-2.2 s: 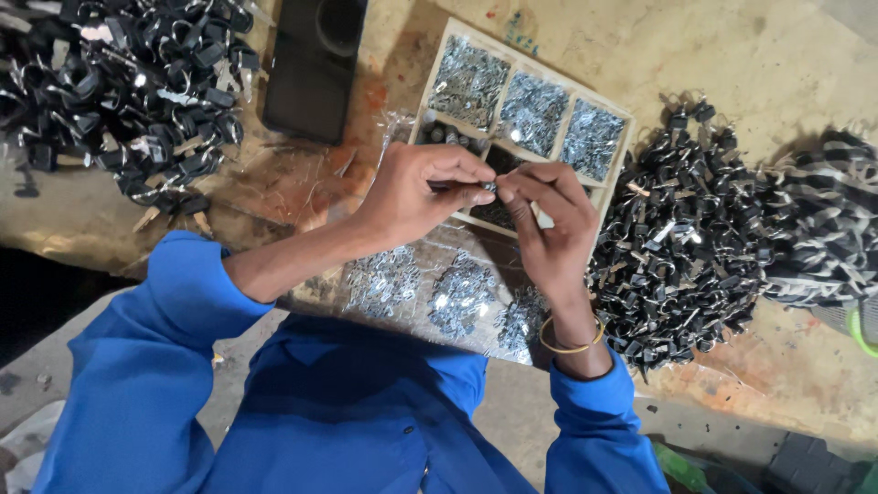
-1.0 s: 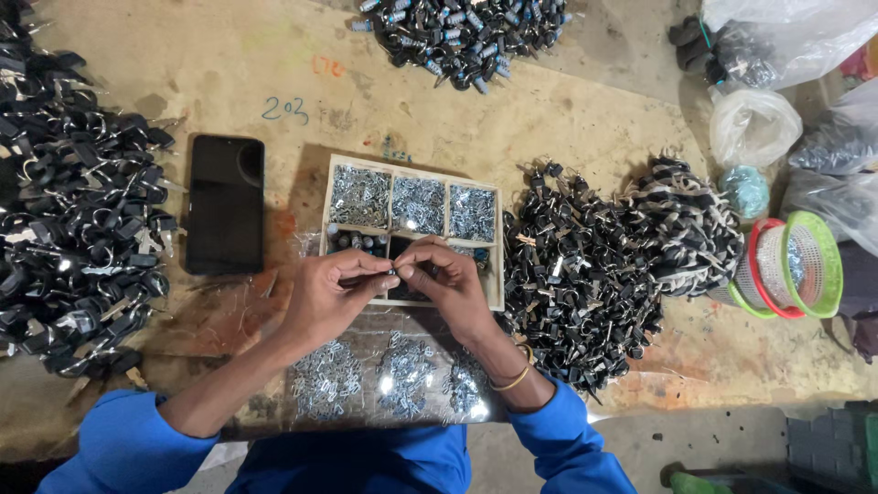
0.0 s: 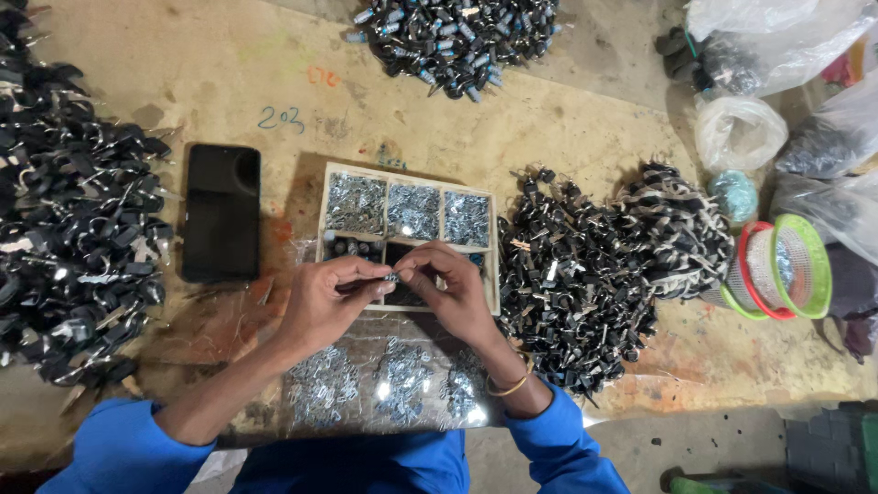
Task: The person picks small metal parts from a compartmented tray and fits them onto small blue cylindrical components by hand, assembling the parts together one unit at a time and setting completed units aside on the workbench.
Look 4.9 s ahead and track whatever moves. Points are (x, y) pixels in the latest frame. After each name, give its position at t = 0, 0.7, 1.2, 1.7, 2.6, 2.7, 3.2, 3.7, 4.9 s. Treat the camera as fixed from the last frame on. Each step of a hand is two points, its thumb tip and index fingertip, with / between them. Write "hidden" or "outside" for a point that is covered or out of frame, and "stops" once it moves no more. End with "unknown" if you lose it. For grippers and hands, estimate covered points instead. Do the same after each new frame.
right hand: (405, 275)/(403, 269) (412, 272)/(407, 265) (415, 270)/(411, 257) (406, 274)/(399, 273) (413, 272)/(408, 267) (411, 272)/(407, 266) (414, 273)/(417, 263) (421, 266)/(420, 257) (471, 338)/(471, 328)

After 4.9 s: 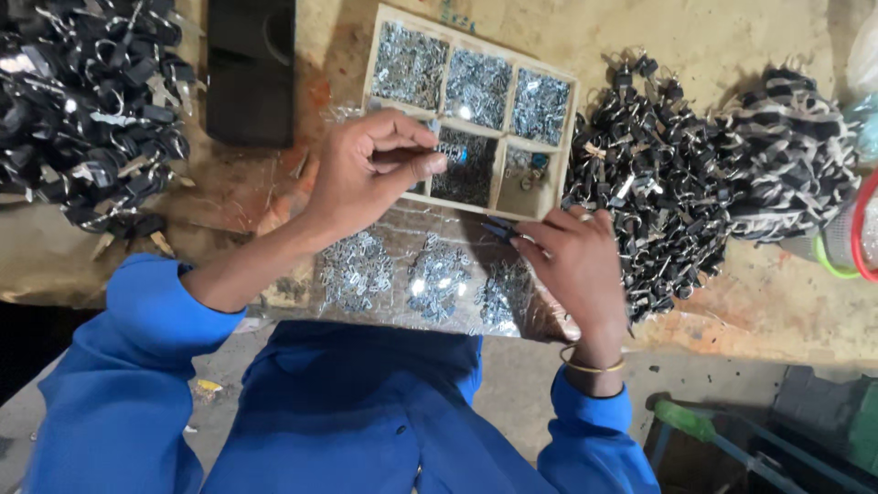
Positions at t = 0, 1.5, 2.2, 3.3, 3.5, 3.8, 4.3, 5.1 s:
blue-tipped lock cylinder: (451, 154) (399, 326) (398, 332) (390, 332) (389, 333) (387, 332) (393, 332) (399, 335)
left hand: (439, 163)/(433, 149) (398, 339)/(395, 315) (398, 344)/(397, 320) (391, 343)/(391, 318) (387, 343)/(387, 318) (387, 342)/(386, 316) (393, 342)/(391, 318) (401, 343)/(399, 317)
right hand: (519, 242)/(522, 232) (432, 331)/(425, 312) (414, 345)/(414, 335) (391, 433)/(393, 419) (422, 397)/(425, 390) (450, 350)/(457, 341) (444, 344)/(452, 333) (441, 350)/(451, 336)

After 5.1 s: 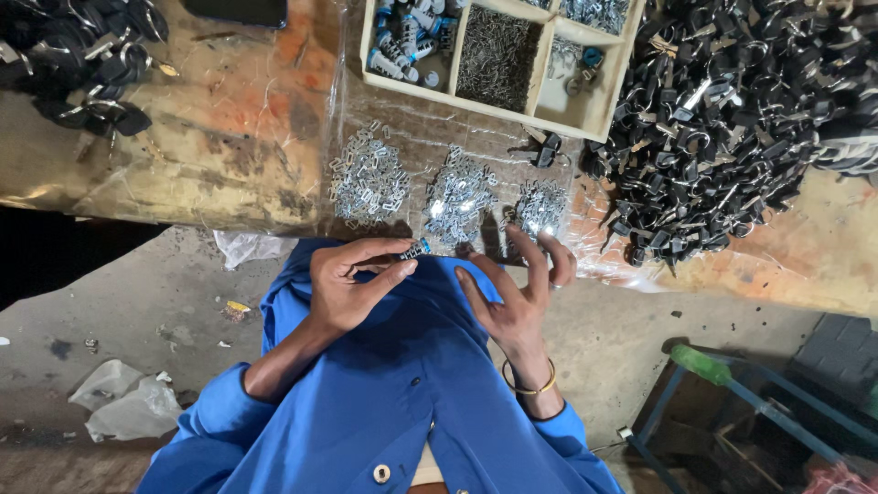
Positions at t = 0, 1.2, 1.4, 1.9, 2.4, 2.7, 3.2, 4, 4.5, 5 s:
blue-tipped lock cylinder: (414, 250) (421, 246) (394, 247) (372, 243) (412, 247) (415, 265) (390, 247) (395, 244) (399, 247) (350, 242)
left hand: (416, 259)/(415, 231) (424, 257)/(422, 230) (399, 255)/(395, 229) (378, 250)/(372, 226) (414, 259)/(412, 233) (417, 275)/(415, 253) (391, 259)/(386, 234) (398, 253)/(393, 228) (402, 257)/(398, 232) (355, 251)/(348, 230)
right hand: (459, 270)/(471, 254) (431, 256)/(444, 250) (415, 255)/(416, 237) (412, 257)/(410, 248) (427, 256)/(438, 246) (430, 277)/(431, 263) (427, 257)/(430, 235) (435, 256)/(434, 250) (411, 258)/(417, 238) (392, 257)/(393, 229)

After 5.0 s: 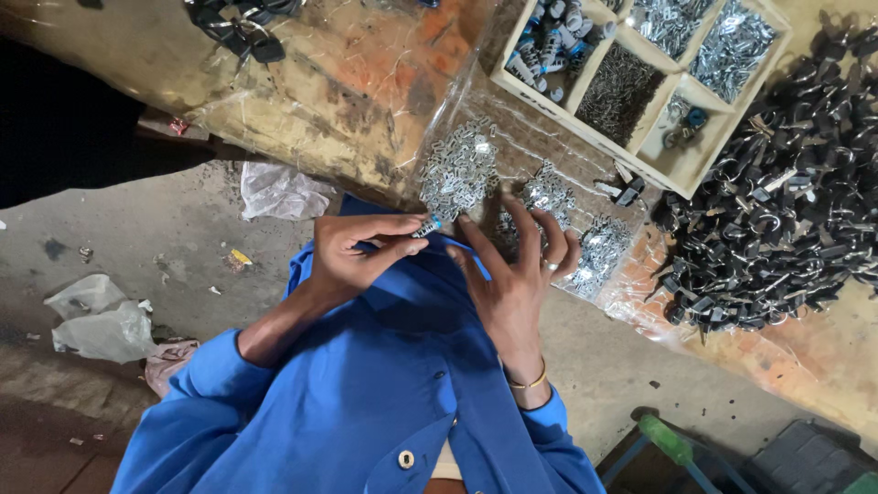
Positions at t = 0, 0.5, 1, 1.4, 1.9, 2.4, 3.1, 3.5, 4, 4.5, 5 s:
blue-tipped lock cylinder: (428, 228) (457, 241) (479, 248) (492, 284) (487, 276) (490, 269) (491, 287) (486, 280) (493, 264) (499, 260) (500, 261)
left hand: (429, 237)/(430, 216) (458, 252)/(461, 226) (476, 258)/(484, 234) (482, 295)/(492, 283) (485, 285)/(490, 263) (487, 282)/(496, 258) (479, 296)/(488, 273) (475, 286)/(477, 269) (483, 267)/(467, 254) (486, 268)/(487, 246) (491, 264)/(485, 246)
right hand: (455, 253)/(469, 227) (478, 262)/(486, 256) (482, 266)/(500, 257) (486, 308)/(493, 296) (542, 292)/(549, 290) (490, 289)/(506, 282) (491, 301)/(505, 270) (489, 297)/(497, 275) (496, 279)/(505, 257) (500, 272)/(507, 249) (502, 272)/(508, 251)

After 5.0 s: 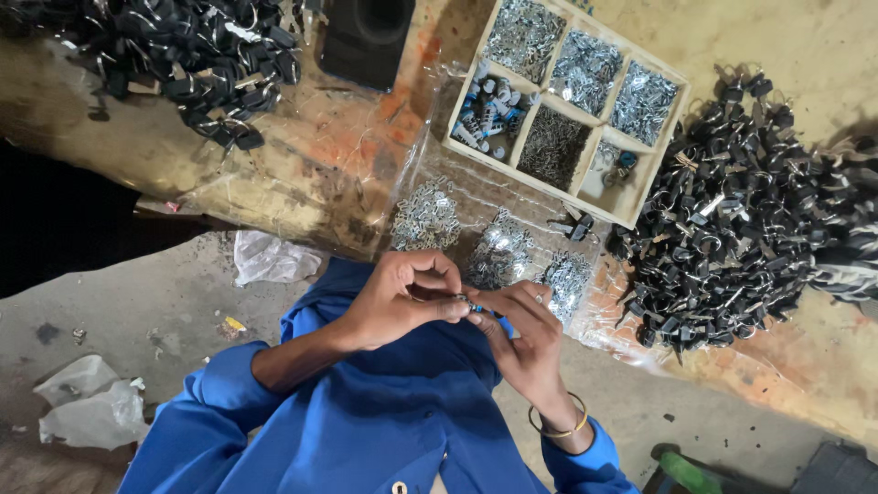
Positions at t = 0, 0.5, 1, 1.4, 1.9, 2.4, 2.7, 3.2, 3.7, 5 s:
blue-tipped lock cylinder: (469, 305) (467, 295) (470, 276) (474, 276) (469, 283) hidden hidden hidden hidden hidden
black-headed key set: (576, 226) (576, 226) (588, 231) (579, 318) (491, 289) hidden hidden hidden hidden hidden
black-headed key set: hidden hidden hidden hidden hidden hidden hidden (658, 291) (636, 279) (580, 205)
left hand: (462, 308)/(454, 292) (457, 298)/(416, 283) (454, 275)/(413, 263) (460, 274)/(419, 263) (457, 282)/(413, 271) (449, 348)/(433, 327) (451, 381)/(513, 374) outside (500, 133)/(517, 107) (549, 118)/(559, 95)
right hand: (473, 315)/(475, 295) (519, 287)/(525, 260) (580, 237)/(596, 226) (560, 318)/(576, 305) (490, 306)/(490, 295) (634, 242)/(643, 221) (667, 258)/(690, 245) (645, 278)/(660, 270) (622, 261)/(634, 267) (568, 131)/(580, 119)

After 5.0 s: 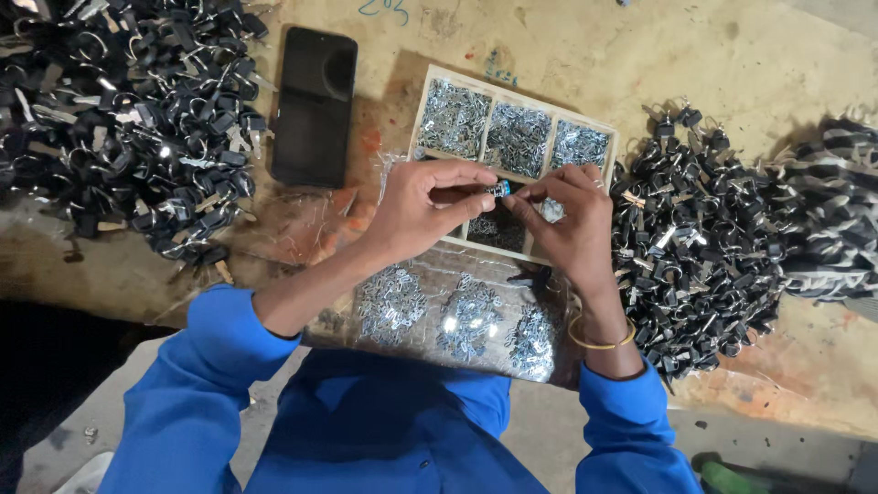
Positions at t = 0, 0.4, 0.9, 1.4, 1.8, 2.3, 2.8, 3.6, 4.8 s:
blue-tipped lock cylinder: (497, 189) (496, 195) (496, 202) (493, 205) (493, 208) (498, 202) (499, 200) (493, 210) (496, 206)
left hand: (488, 203)/(493, 179) (490, 210)/(493, 186) (494, 217)/(494, 191) (492, 218)/(492, 195) (493, 221)/(492, 198) (490, 217)/(494, 194) (491, 212)/(492, 191) (493, 221)/(493, 198) (490, 216)/(489, 199)
right hand: (511, 205)/(519, 194) (517, 198)/(520, 188) (512, 201)/(506, 190) (503, 208)/(499, 194) (508, 209)/(503, 199) (516, 205)/(517, 188) (511, 211)/(514, 198) (504, 213)/(498, 202) (510, 200)/(504, 199)

